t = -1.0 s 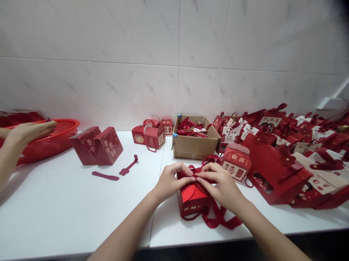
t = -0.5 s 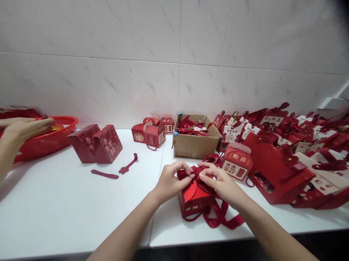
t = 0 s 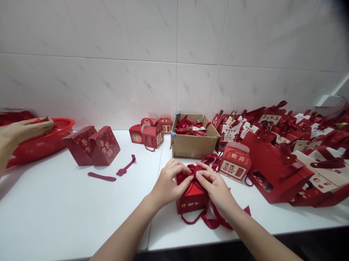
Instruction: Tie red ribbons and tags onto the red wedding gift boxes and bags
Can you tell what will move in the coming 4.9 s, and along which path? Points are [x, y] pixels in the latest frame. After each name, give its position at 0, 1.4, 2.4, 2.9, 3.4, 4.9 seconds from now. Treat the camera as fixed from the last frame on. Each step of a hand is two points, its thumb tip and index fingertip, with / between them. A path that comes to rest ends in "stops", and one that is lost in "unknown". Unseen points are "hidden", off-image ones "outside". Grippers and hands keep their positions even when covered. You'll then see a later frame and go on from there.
left hand: [190, 177]/[190, 177] [189, 175]/[193, 177] [188, 176]/[193, 177] [192, 177]/[192, 174] [184, 174]/[183, 171] [194, 176]/[190, 181]
right hand: [195, 172]/[191, 178] [200, 177]/[195, 179] [206, 182]/[202, 183] [195, 175]/[190, 170] [193, 180]/[193, 181] [202, 175]/[193, 174]

